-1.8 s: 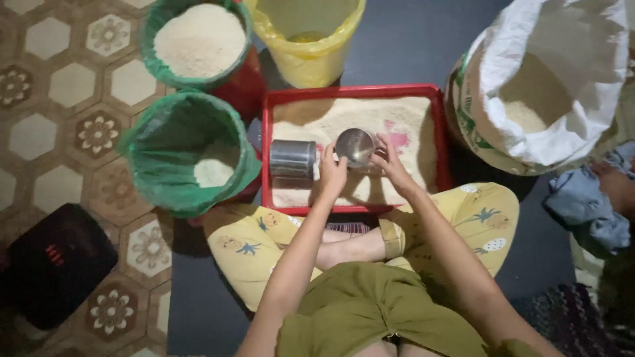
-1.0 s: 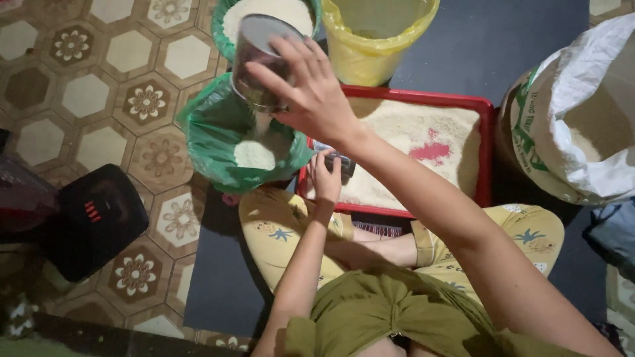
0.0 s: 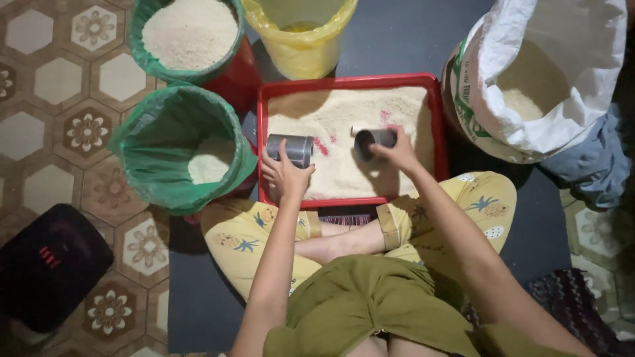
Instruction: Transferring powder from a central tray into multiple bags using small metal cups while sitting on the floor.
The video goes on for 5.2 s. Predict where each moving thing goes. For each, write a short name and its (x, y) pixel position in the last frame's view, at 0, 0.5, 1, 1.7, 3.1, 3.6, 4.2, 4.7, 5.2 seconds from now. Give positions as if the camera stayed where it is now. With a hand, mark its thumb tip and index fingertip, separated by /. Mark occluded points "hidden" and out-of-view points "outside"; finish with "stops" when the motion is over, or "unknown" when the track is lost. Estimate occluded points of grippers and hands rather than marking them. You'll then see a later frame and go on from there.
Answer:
large metal cup: (290, 150) (290, 149) (297, 136) (310, 153) (325, 107) (303, 144) (314, 143) (315, 146) (315, 150)
small metal cup: (375, 145) (397, 137) (406, 139) (364, 139) (354, 144) (361, 141) (255, 103) (238, 99) (240, 83)
left hand: (313, 167)/(284, 141) (318, 160)/(285, 138) (324, 140)/(292, 126) (306, 149)/(287, 149) (345, 131)/(324, 91) (328, 153)/(293, 129) (331, 152)/(301, 143) (332, 149)/(300, 135) (327, 150)/(297, 137)
right hand: (366, 147)/(387, 126) (407, 128)/(416, 132) (403, 143)/(411, 149) (369, 149)/(369, 148) (347, 165)/(371, 131) (353, 149)/(379, 125) (252, 135)/(260, 64) (215, 130)/(200, 126) (240, 116)/(204, 102)

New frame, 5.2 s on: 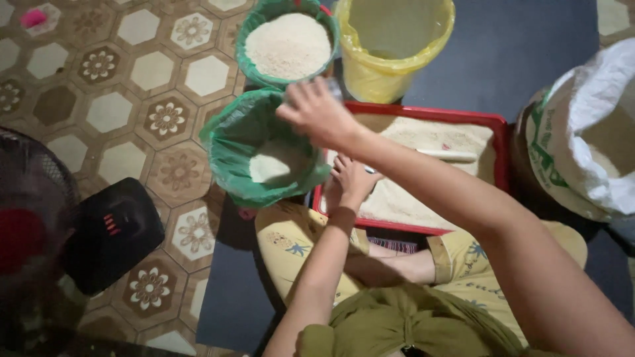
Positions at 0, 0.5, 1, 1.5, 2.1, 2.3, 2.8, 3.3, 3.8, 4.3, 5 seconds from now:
large metal cup: (367, 169) (354, 161) (393, 164) (367, 159) (415, 140) (420, 142) (384, 142) (346, 171) (350, 178) stops
small metal cup: (322, 94) (468, 176) (426, 176) (407, 167) (415, 170) (415, 173) (407, 176) stops
white leveling tube: (446, 156) (446, 156) (446, 156) (446, 156) (446, 156) (446, 156) (438, 157) (431, 147) (407, 186) (470, 202) (470, 202)
left hand: (383, 171)/(353, 153) (379, 174)/(346, 148) (417, 171)/(383, 148) (368, 159)/(341, 150) (424, 170)/(419, 125) (421, 170)/(427, 130) (401, 167)/(395, 135) (377, 186)/(361, 171) (400, 235)/(402, 227) stops
right hand: (311, 124)/(287, 106) (470, 181)/(480, 186) (441, 177)/(436, 183) (407, 187)/(405, 181) (418, 181)/(413, 180) (424, 181)/(426, 175) (445, 161)/(443, 154) (432, 157)/(437, 149) (417, 191)/(414, 181) (433, 216)/(437, 204) (424, 234)/(427, 236)

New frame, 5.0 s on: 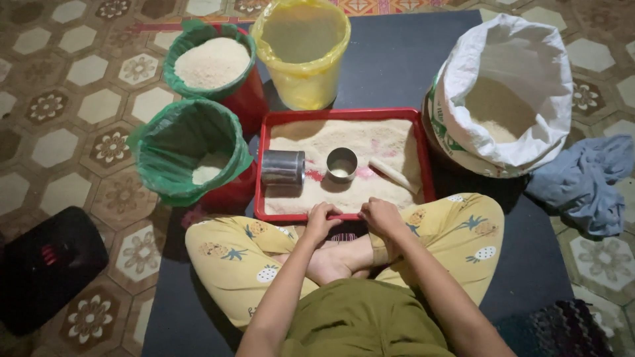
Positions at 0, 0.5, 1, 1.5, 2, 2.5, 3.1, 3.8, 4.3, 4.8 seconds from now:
small metal cup: (341, 166) (341, 166) (341, 166) (345, 172) (339, 173) (353, 160) (241, 76) (194, 90) (341, 142) (353, 176)
left hand: (342, 223)/(341, 214) (342, 223)/(342, 213) (347, 223)/(345, 216) (341, 220)/(341, 220) (341, 224)/(340, 223) (309, 192)/(305, 186) (303, 181)/(272, 161) (305, 184)/(274, 164) (306, 183)/(273, 161) (307, 181)/(276, 159)
right hand: (362, 213)/(366, 215) (362, 215)/(366, 215) (364, 217)/(371, 218) (341, 190)/(360, 154) (328, 185)/(344, 147) (340, 160)/(374, 133) (245, 99)/(208, 37) (158, 108)/(154, 101) (328, 153)/(345, 133) (345, 187)/(360, 176)

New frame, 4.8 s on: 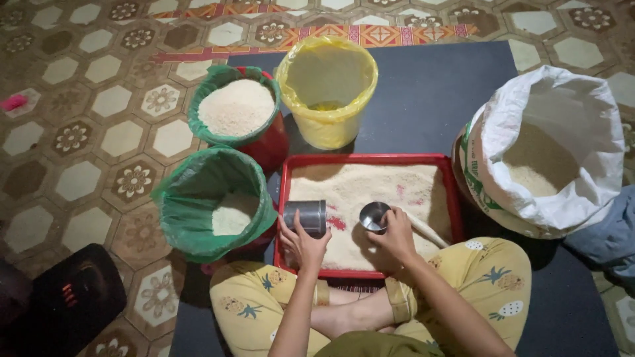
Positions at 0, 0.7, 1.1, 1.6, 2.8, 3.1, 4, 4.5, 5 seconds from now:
large metal cup: (305, 217) (305, 200) (316, 195) (344, 204) (342, 193) (361, 197) (330, 208) (327, 215) (327, 215)
small metal cup: (375, 218) (389, 195) (385, 186) (384, 209) (368, 212) (378, 221) (368, 214) stops
white leveling tube: (425, 230) (425, 230) (425, 230) (425, 230) (425, 230) (425, 230) (425, 230) (423, 225) (370, 185)
left hand: (329, 231)/(298, 210) (328, 214)/(304, 189) (338, 209)/(313, 184) (366, 213)/(339, 191) (361, 213)/(338, 178) (373, 224)/(368, 187) (320, 211)/(307, 208) (307, 227)/(303, 223) (311, 228)/(307, 227)
right hand: (368, 234)/(384, 223) (391, 197)/(396, 200) (380, 192)/(387, 196) (397, 205)/(393, 211) (365, 232)/(372, 211) (372, 234)/(380, 211) (370, 237)/(375, 212) (418, 212)/(419, 203) (372, 197)/(373, 189)

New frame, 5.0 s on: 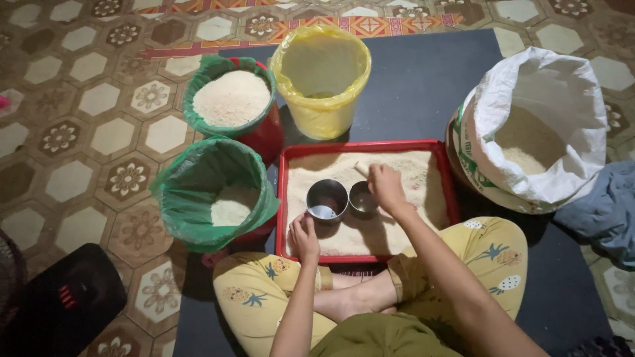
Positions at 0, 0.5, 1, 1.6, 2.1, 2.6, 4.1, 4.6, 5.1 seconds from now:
small metal cup: (363, 199) (363, 199) (364, 198) (338, 172) (259, 160) (228, 158) (388, 190) stops
white leveling tube: (367, 173) (376, 204) (378, 217) stops
left hand: (312, 216)/(307, 216) (310, 217)/(306, 216) (309, 217)/(306, 215) (314, 215)/(310, 207) (310, 218)/(306, 215) (309, 218)/(306, 213) (311, 229)/(306, 220) stops
right hand: (370, 183)/(371, 175) (383, 208)/(374, 199) (357, 217)/(366, 188) (332, 191)/(355, 184) (270, 186)/(228, 164) (213, 188)/(209, 181) (381, 197)/(392, 190) (386, 193)/(394, 190) (400, 196)/(400, 192)

